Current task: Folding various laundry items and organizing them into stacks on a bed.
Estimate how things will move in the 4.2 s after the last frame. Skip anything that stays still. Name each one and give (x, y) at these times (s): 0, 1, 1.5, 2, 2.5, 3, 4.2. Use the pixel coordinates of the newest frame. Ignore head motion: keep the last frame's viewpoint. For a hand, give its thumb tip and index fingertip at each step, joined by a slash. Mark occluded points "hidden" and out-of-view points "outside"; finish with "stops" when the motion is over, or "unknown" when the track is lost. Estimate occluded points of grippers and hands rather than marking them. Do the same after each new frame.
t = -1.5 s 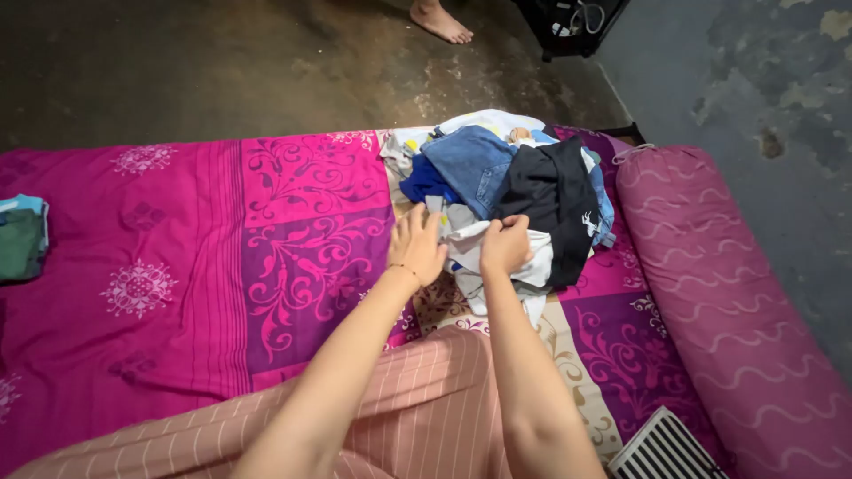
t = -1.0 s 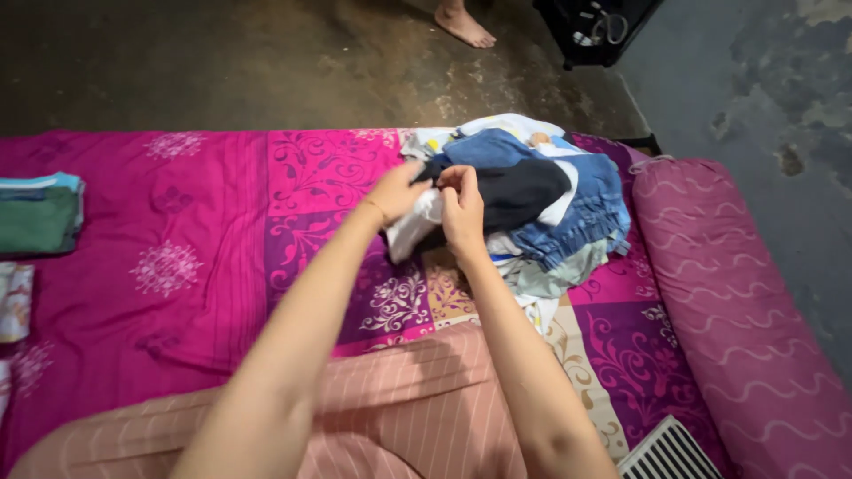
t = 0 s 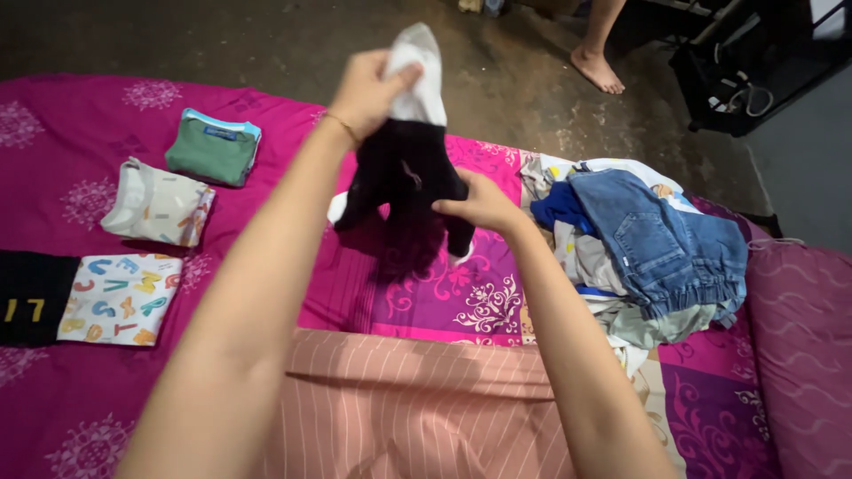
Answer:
black T-shirt with white sleeves and hem: (406, 180) (443, 47) (408, 189) (406, 205) (402, 220) (407, 226) (403, 216)
right hand: (441, 203)/(446, 171) (594, 65)/(614, 53) (496, 251)/(494, 244) (499, 269)/(497, 266) (494, 238)/(502, 232) (490, 202)/(510, 201) (448, 267)/(459, 243)

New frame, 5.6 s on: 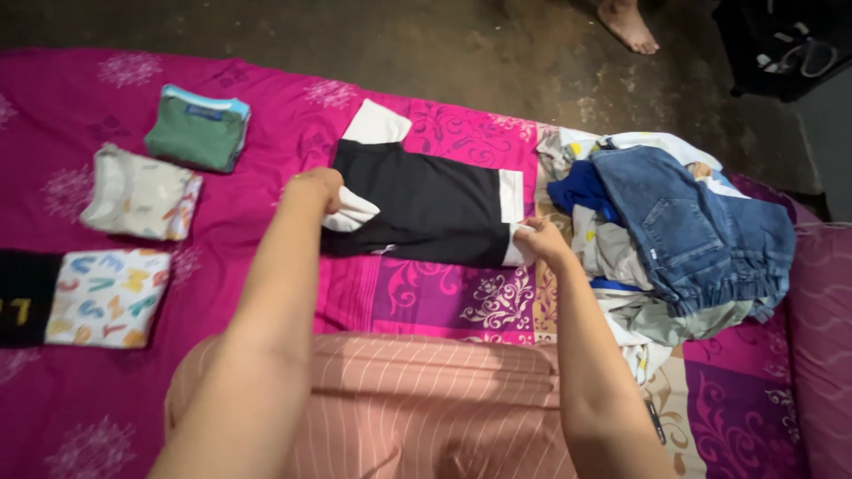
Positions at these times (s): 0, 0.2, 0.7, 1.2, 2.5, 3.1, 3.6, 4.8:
black T-shirt with white sleeves and hem: (423, 206) (417, 215) (409, 218) (411, 214) (408, 213) (407, 211) (411, 212) (403, 209)
left hand: (325, 207)/(330, 197) (329, 202)/(325, 185) (315, 245)/(301, 239) (303, 245)/(301, 238) (336, 246)/(301, 224) (343, 245)/(307, 224) (345, 249)/(309, 229) (344, 249)/(300, 227)
right hand: (514, 233)/(513, 229) (504, 235)/(508, 233) (503, 240)/(512, 245) (504, 243)/(515, 251) (442, 268)/(461, 237) (398, 200)/(403, 185) (364, 186)/(371, 181) (372, 220)/(367, 214)

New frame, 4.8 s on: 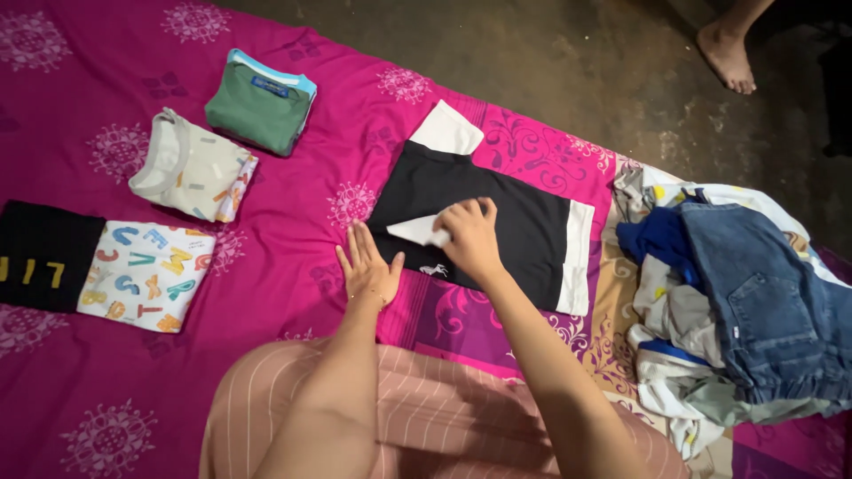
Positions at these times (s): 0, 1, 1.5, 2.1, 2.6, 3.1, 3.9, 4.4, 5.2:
black T-shirt with white sleeves and hem: (475, 226) (477, 230) (477, 229) (485, 228) (490, 239) (488, 245) (489, 242) (477, 245) (480, 255)
left hand: (400, 254)/(359, 222) (392, 251)/(362, 225) (391, 249)/(362, 224) (417, 223)/(397, 192) (440, 207)/(418, 174) (470, 156)/(484, 136) (459, 146)/(460, 139) (413, 177)/(413, 174) (393, 246)/(395, 239)
right hand: (442, 235)/(439, 227) (447, 219)/(455, 223) (441, 230)/(451, 208) (495, 237)/(505, 207) (547, 238)/(562, 212) (559, 229)/(562, 199) (557, 230)/(567, 203) (575, 231)/(574, 219) (586, 264)/(586, 255)

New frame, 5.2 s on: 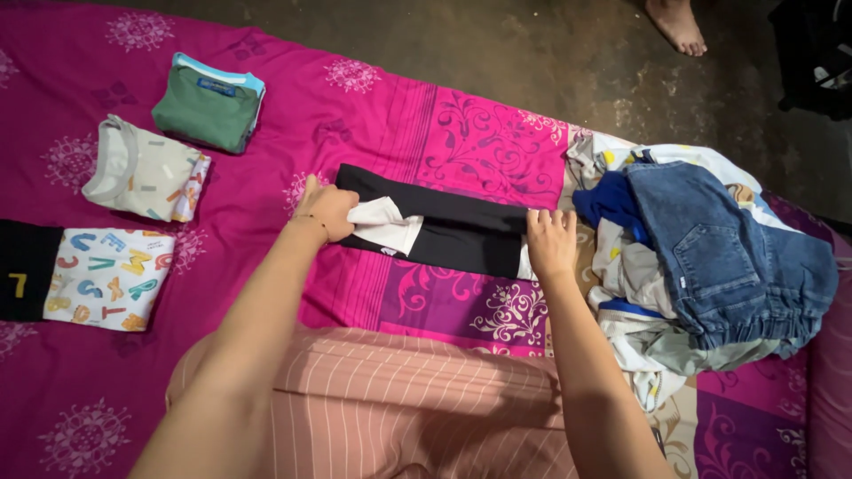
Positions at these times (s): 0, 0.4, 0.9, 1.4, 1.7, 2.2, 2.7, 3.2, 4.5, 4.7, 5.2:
black T-shirt with white sleeves and hem: (433, 226) (429, 224) (429, 227) (438, 228) (435, 230) (442, 231) (433, 227) (439, 230) (440, 228) (440, 226) (450, 231)
left hand: (347, 224)/(349, 217) (357, 151)/(358, 144) (353, 171)/(353, 159) (345, 233)/(349, 216) (352, 181)/(337, 178) (351, 180)/(338, 182) (393, 209)/(370, 177) (393, 207)/(362, 175) (393, 206)/(362, 173) (394, 205)/(362, 172) (388, 213)/(387, 193)
right hand: (536, 226)/(536, 218) (528, 218)/(540, 201) (534, 226)/(540, 214) (541, 241)/(542, 232) (545, 240)/(549, 231) (493, 237)/(505, 207) (453, 230)/(460, 200) (515, 233)/(539, 212) (514, 233)/(537, 211) (515, 231)/(538, 210) (457, 220)/(459, 199)

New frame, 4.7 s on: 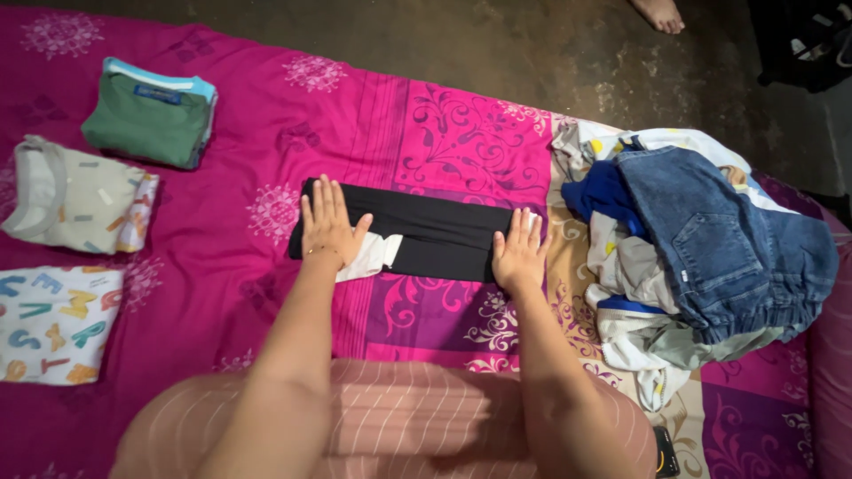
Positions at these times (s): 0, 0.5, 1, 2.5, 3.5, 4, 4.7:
left hand: (367, 215)/(330, 181) (361, 224)/(359, 202) (340, 207)/(346, 195) (328, 192)/(329, 195) (396, 225)/(382, 190) (393, 225)/(378, 190) (501, 259)/(487, 231)
right hand: (498, 234)/(521, 210) (437, 230)/(437, 209) (341, 271)/(341, 260) (397, 214)/(413, 220) (485, 250)/(503, 222) stops

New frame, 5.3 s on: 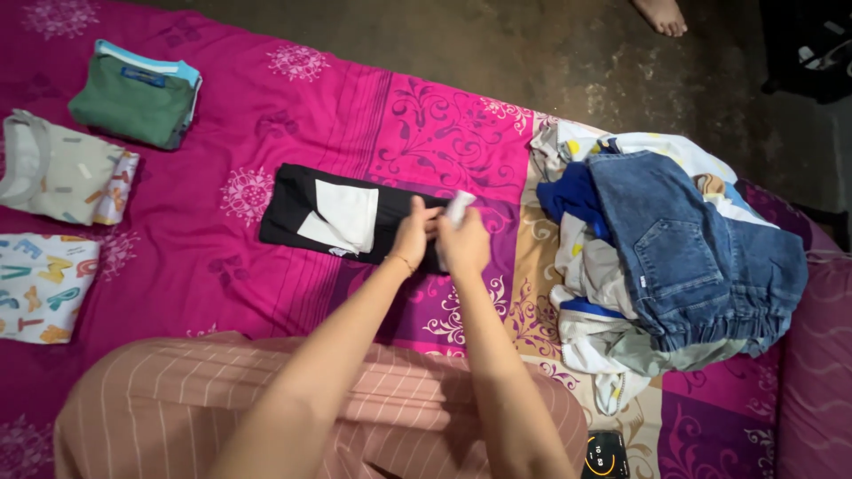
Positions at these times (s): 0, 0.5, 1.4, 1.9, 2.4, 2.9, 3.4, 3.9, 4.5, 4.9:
black T-shirt with white sleeves and hem: (373, 220) (355, 212) (362, 213) (342, 200) (323, 191) (317, 193) (319, 199) (310, 194) (316, 197) (329, 192)
left hand: (419, 201)/(441, 212) (406, 212)/(397, 207) (421, 226)/(413, 196) (379, 159)/(383, 159) (322, 180)/(320, 180) (294, 182)/(283, 181) (297, 183)/(287, 184) (281, 181)/(268, 170) (313, 192)/(290, 155) (289, 163)/(280, 163)
right hand: (444, 218)/(463, 212) (409, 228)/(416, 198) (416, 227)/(436, 201) (392, 196)/(412, 190) (325, 193)/(334, 161) (302, 206)/(309, 170) (310, 247)/(315, 216) (320, 235)/(321, 213) (323, 206)/(340, 170) (341, 194)/(373, 190)

